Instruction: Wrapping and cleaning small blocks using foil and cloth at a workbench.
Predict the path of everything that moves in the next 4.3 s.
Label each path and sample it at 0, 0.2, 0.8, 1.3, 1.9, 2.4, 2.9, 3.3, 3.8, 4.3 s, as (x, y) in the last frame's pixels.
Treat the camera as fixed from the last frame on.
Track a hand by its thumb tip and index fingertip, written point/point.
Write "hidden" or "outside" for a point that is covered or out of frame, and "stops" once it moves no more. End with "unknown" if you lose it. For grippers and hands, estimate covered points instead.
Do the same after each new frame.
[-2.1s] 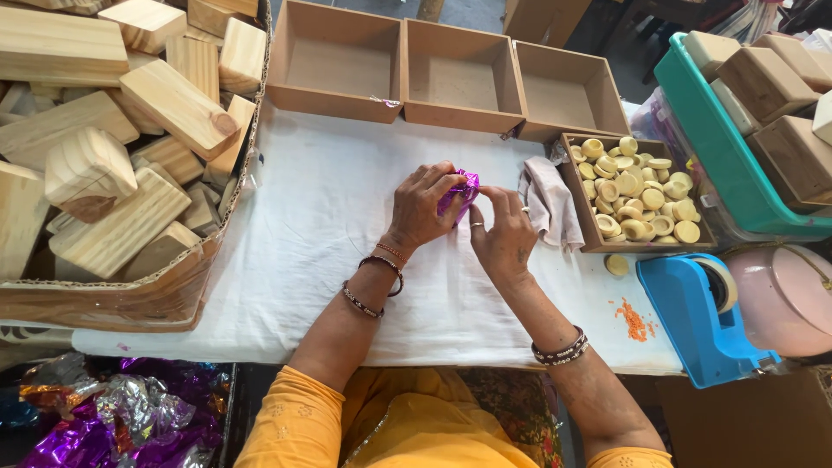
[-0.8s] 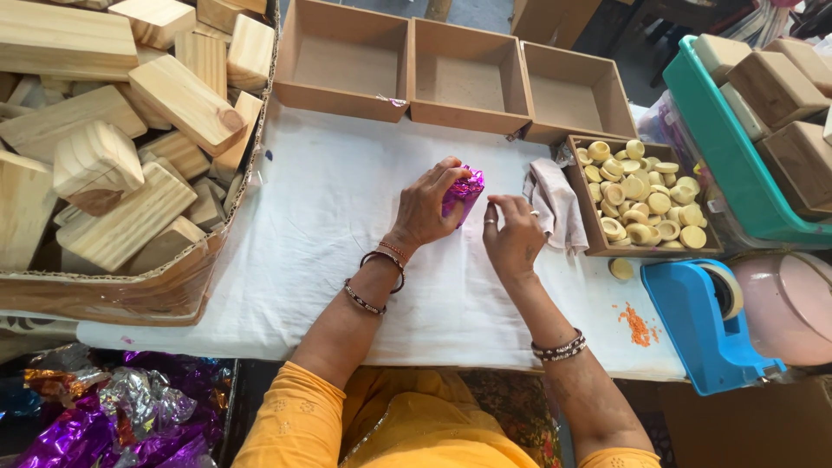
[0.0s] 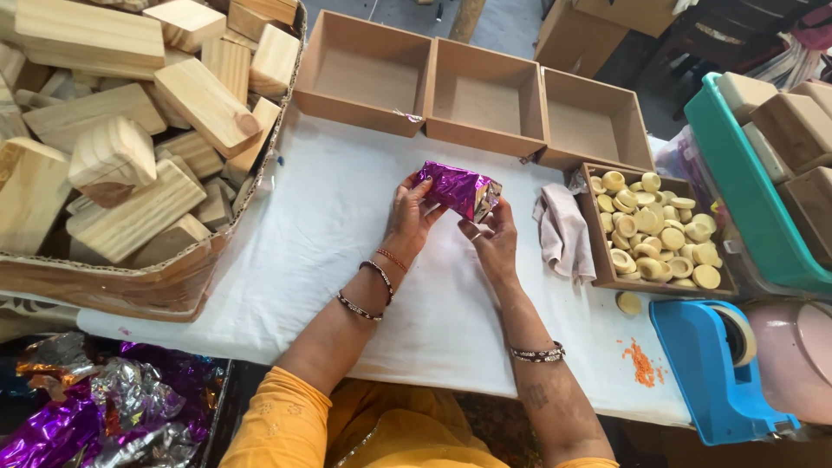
purple foil-wrapped block: (459, 190) (468, 193) (488, 206) (473, 208) (473, 207) (474, 210) (472, 210) (464, 215) (469, 213) (471, 212)
left hand: (427, 181)/(423, 172) (440, 188)/(429, 174) (465, 208)/(459, 175) (470, 208)/(459, 186) (473, 206)/(456, 194) (472, 212)/(468, 202) (470, 212)/(465, 172) (466, 211)/(474, 197) (475, 209)/(476, 199) (468, 206)/(473, 188)
right hand: (461, 223)/(482, 194) (463, 213)/(488, 191) (494, 208)/(518, 189) (474, 222)/(490, 195) (488, 216)/(490, 201) (485, 215)/(480, 206) (481, 218)/(502, 187) (478, 213)/(478, 203) stops

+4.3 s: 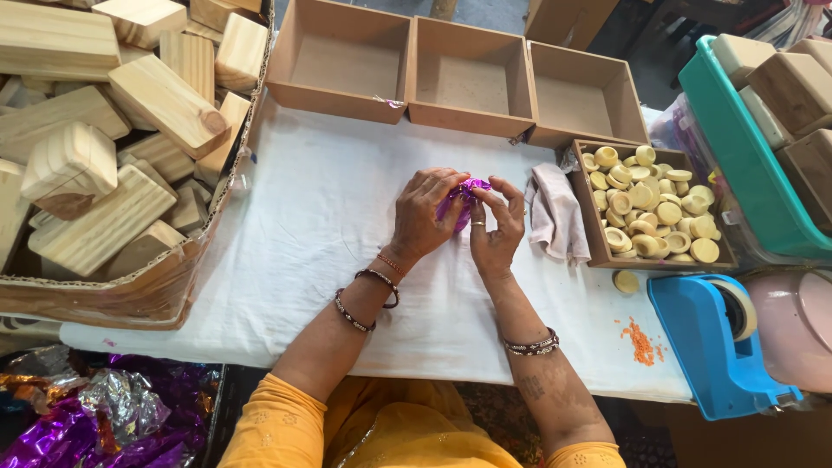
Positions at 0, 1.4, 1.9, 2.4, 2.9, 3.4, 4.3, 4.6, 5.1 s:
right hand: (473, 203)/(474, 189) outside (730, 404)/(797, 402) (713, 380)/(783, 413) (800, 399)/(798, 396) (776, 381)/(774, 381) (786, 398)/(798, 393) (785, 403)/(798, 407) (771, 409)/(781, 411)

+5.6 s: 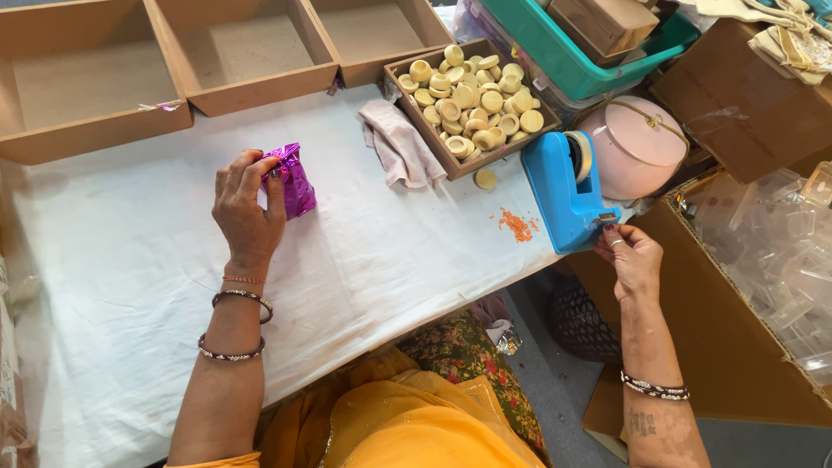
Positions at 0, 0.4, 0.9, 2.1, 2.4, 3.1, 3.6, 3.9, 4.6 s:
purple foil-wrapped block: (293, 179) (292, 180) (291, 180) (293, 181) (291, 180) (299, 181) (312, 176) stops
left hand: (275, 170)/(275, 162) (275, 171)/(275, 162) (274, 171)/(274, 163) (278, 172)/(278, 163) (280, 172)/(279, 161) (294, 179)/(291, 165) (308, 183)/(303, 176) (311, 183)/(304, 176) (317, 187)/(309, 172)
right hand: (608, 227)/(607, 230) (612, 228)/(608, 231) (610, 229)/(608, 233) (612, 228)/(613, 231) (615, 228)/(621, 233) (447, 235)/(445, 233) (331, 164)/(330, 171) (334, 160)/(333, 169) (328, 168)/(336, 178)

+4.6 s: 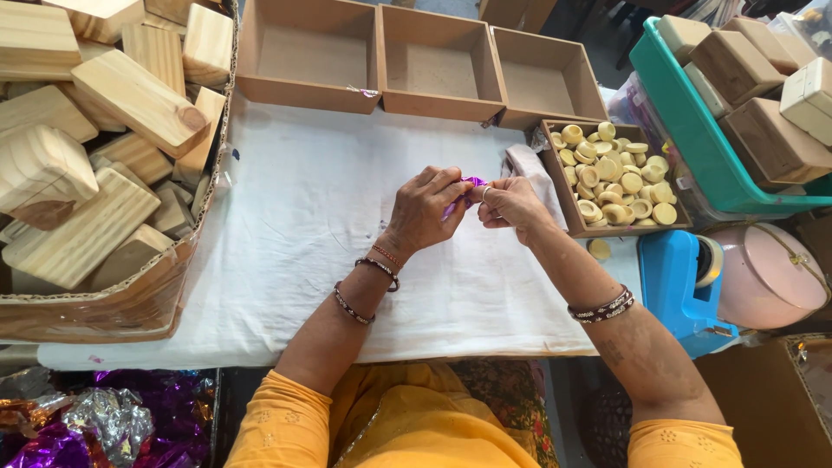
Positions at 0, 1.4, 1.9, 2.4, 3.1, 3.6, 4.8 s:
purple foil-wrapped block: (464, 192) (429, 171) (452, 172) (451, 161) (456, 171) (488, 101) (437, 38)
left hand: (466, 200)/(467, 185) (413, 157)/(392, 140) (423, 178)/(415, 136) (441, 178)/(432, 163) (442, 170)/(437, 166) (459, 210)/(456, 189) (469, 205)/(466, 187)
right hand: (473, 188)/(474, 199) (465, 184)/(457, 173) (491, 171)/(473, 172) (510, 164)/(469, 176) (493, 170)/(480, 171) (528, 102)/(517, 111) (474, 36)/(485, 34)

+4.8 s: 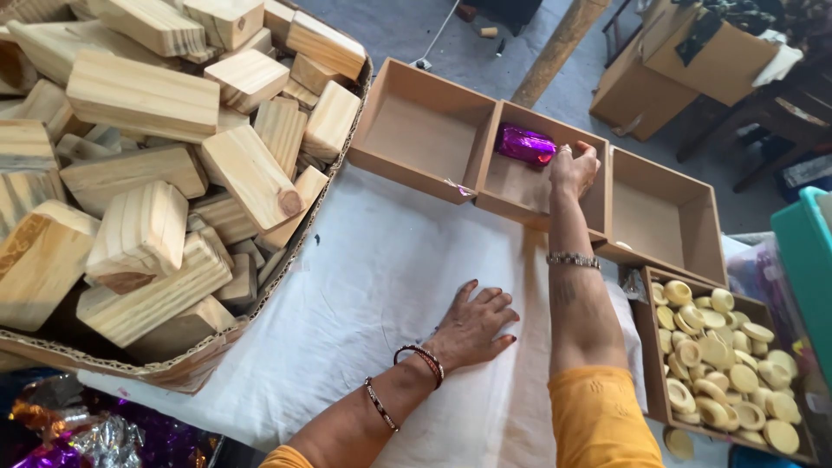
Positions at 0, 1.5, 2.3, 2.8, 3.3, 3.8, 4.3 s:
plain wooden block: (137, 234) (137, 234) (137, 234) (157, 238) (442, 295) (513, 309) (510, 307)
left hand: (511, 341)/(513, 318) (484, 362)/(487, 320) outside/(324, 443) (190, 255)/(117, 225) (431, 311)/(424, 284) (507, 327)/(510, 286) (501, 339)/(486, 292)
right hand: (566, 152)/(579, 152) (504, 322)/(516, 308) (506, 324)/(517, 311) (509, 325)/(520, 314) (514, 329)/(525, 316) (521, 333)/(529, 323) (536, 328)/(548, 313)

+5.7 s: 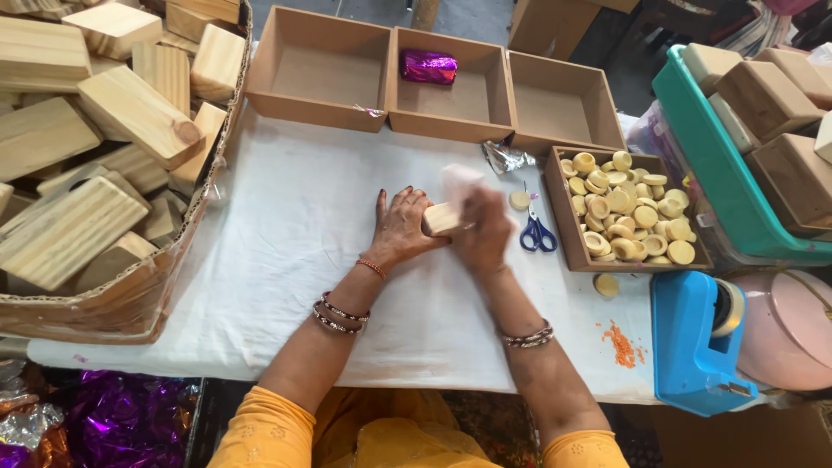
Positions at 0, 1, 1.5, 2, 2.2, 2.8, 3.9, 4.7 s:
plain wooden block: (445, 217) (437, 223) (464, 209) (451, 205) hidden hidden (449, 206) (434, 208)
pale pink cloth: (463, 185) (433, 196) (411, 200) (481, 169) (427, 199) (424, 194) (468, 177) (438, 190)
left hand: (446, 246)/(430, 210) (440, 242)/(435, 202) (437, 230)/(432, 196) (452, 224)/(434, 200) (435, 212)/(431, 195) (441, 213)/(433, 194) (445, 228)/(435, 201) (426, 201)/(425, 193)
right hand: (466, 206)/(473, 189) (443, 212)/(436, 192) (439, 209)/(430, 184) (482, 185)/(491, 167) (432, 209)/(429, 192) (437, 213)/(430, 187) (480, 199)/(486, 167) (442, 208)/(435, 183)

